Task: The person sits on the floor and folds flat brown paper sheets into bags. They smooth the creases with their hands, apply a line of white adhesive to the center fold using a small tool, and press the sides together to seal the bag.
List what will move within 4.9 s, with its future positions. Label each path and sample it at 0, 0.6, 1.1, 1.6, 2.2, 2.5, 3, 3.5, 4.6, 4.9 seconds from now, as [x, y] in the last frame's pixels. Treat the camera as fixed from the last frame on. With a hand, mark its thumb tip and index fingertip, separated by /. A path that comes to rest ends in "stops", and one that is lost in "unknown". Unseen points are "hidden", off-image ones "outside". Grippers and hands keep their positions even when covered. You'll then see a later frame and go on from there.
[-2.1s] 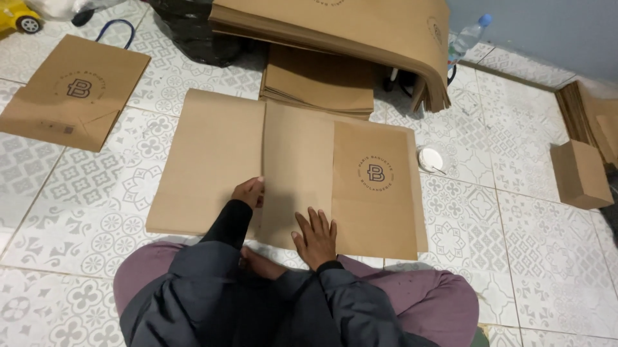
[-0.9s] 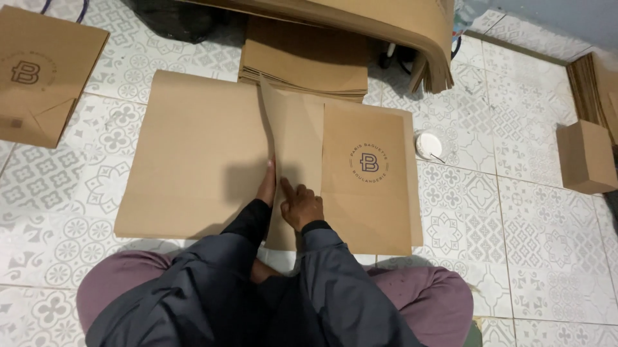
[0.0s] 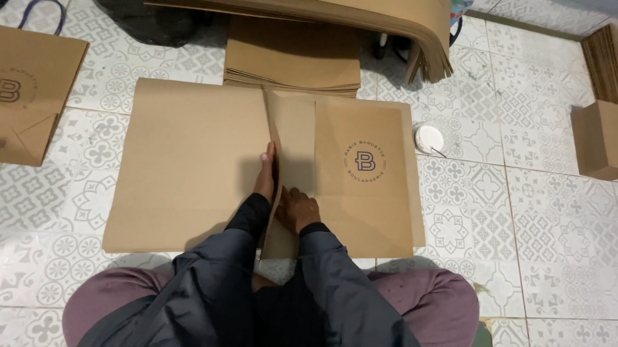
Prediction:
left hand: [262, 151]/[270, 142] [306, 167]/[289, 148] [305, 150]/[291, 123] [303, 142]/[289, 119] [305, 135]/[291, 113] [305, 135]/[291, 113] [301, 133]/[291, 113] [302, 133]/[292, 115] [307, 131]/[294, 106] [304, 139]/[290, 116]
right hand: [279, 207]/[280, 189] [320, 175]/[324, 162] [320, 178]/[323, 170] [319, 179]/[322, 172] [319, 179]/[321, 174] [319, 179]/[321, 173] [319, 179]/[321, 173] [318, 180]/[321, 173] [312, 194]/[320, 168] [314, 193]/[321, 168]

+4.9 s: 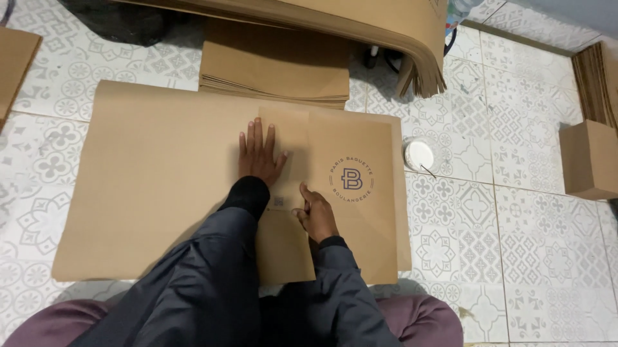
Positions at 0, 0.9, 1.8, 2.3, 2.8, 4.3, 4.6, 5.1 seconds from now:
left hand: [286, 152]/[272, 126] [287, 220]/[266, 183] [291, 219]/[268, 184] [291, 219]/[268, 184] [296, 232]/[268, 185] [296, 242]/[287, 188] [282, 234]/[289, 190] [289, 245]/[284, 189]
right hand: [296, 211]/[304, 183] [300, 220]/[308, 187] [302, 269]/[302, 246] [306, 268]/[309, 242] [308, 266]/[310, 241] [312, 247]/[306, 225] [305, 248]/[304, 225] [360, 233]/[376, 213]

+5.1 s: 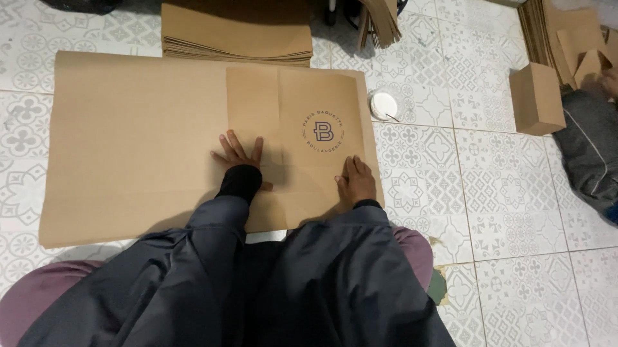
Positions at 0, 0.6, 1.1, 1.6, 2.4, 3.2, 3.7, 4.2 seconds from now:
left hand: [269, 190]/[259, 139] [259, 181]/[260, 140] [256, 181]/[260, 138] [262, 189]/[259, 138] [270, 195]/[257, 139] [263, 186]/[259, 138] [272, 191]/[257, 140] [265, 208]/[245, 167]
right hand: [336, 177]/[348, 158] [354, 193]/[358, 172] [367, 213]/[365, 198] [367, 213]/[377, 210] [368, 209]/[369, 211] [348, 188]/[365, 180] [274, 213]/[277, 179] [272, 213]/[279, 180]

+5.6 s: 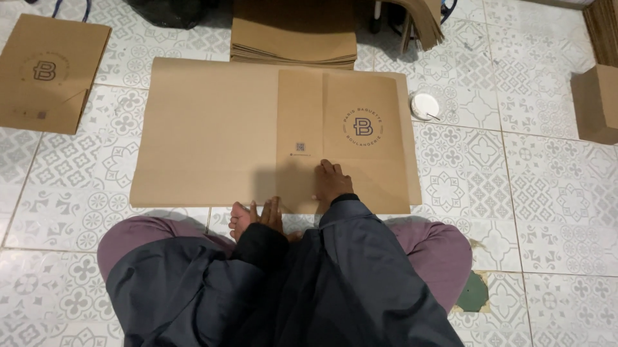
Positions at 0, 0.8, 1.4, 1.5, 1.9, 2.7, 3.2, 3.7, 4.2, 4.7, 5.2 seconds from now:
brown paper bag sheet with printed logo: [341, 140] [339, 141] [339, 138] [338, 136] [337, 134] [338, 135] [339, 140] [339, 138] [337, 137] [330, 138] [323, 142]
left hand: [295, 236]/[279, 209] [293, 208]/[280, 187] [295, 154]/[278, 134] [294, 146]/[277, 127] [291, 114]/[277, 95] [305, 160]/[295, 130] [319, 183]/[299, 150] [323, 180]/[310, 141] [255, 167]/[238, 142] [249, 187]/[254, 157] [284, 202]/[287, 175]
right hand: [321, 195]/[319, 172] [319, 196]/[318, 173] [313, 196]/[317, 170] [314, 195]/[317, 169] [311, 195]/[316, 164] [315, 180]/[321, 158] [436, 115]/[436, 118] [437, 119]/[435, 114] [436, 117]/[428, 116] [433, 115]/[429, 127] [436, 117]/[429, 118]

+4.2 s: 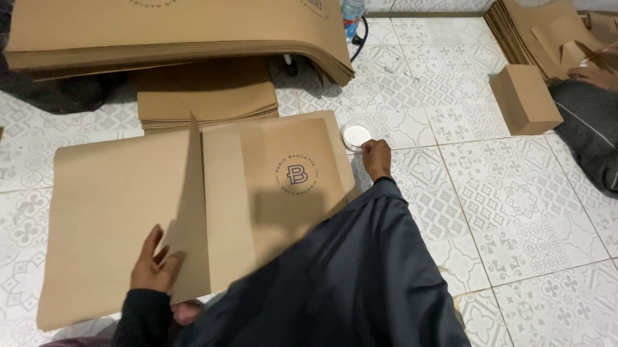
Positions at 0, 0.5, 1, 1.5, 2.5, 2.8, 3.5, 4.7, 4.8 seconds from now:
brown paper bag sheet with printed logo: [268, 195] [259, 199] [259, 199] [246, 200] stops
small glue applicator stick: [360, 147] [359, 148] [360, 148] [322, 130] [246, 131] [250, 142] [243, 128] [227, 153] [225, 149]
left hand: [178, 253]/[156, 228] [177, 275]/[174, 242] [229, 274]/[225, 245] [244, 263]/[236, 237] [238, 256]/[241, 233] [233, 259]/[240, 234] [253, 259]/[240, 230] [250, 262]/[241, 236] [235, 259]/[241, 236]
right hand: [368, 149]/[361, 148] [366, 146]/[366, 158] [368, 148]/[363, 150] [330, 139]/[330, 138] [261, 128]/[254, 132] [262, 136]/[258, 138] [258, 123]/[251, 124] [235, 141]/[235, 145] [232, 137]/[234, 143]

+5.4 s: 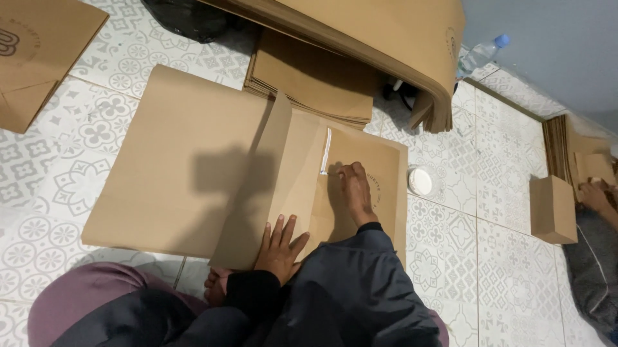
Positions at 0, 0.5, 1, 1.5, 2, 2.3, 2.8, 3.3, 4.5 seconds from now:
small glue applicator stick: [330, 173] [328, 201] [332, 181] [328, 186] [324, 211] [330, 201] [324, 195] [323, 204] [316, 233]
right hand: [346, 170]/[339, 176] [341, 199]/[336, 201] [345, 183]/[343, 185] [342, 190]/[339, 190] [337, 219]/[335, 217] [341, 212]/[336, 211] [334, 205]/[329, 203] [333, 212]/[330, 215] [324, 246]/[323, 246]

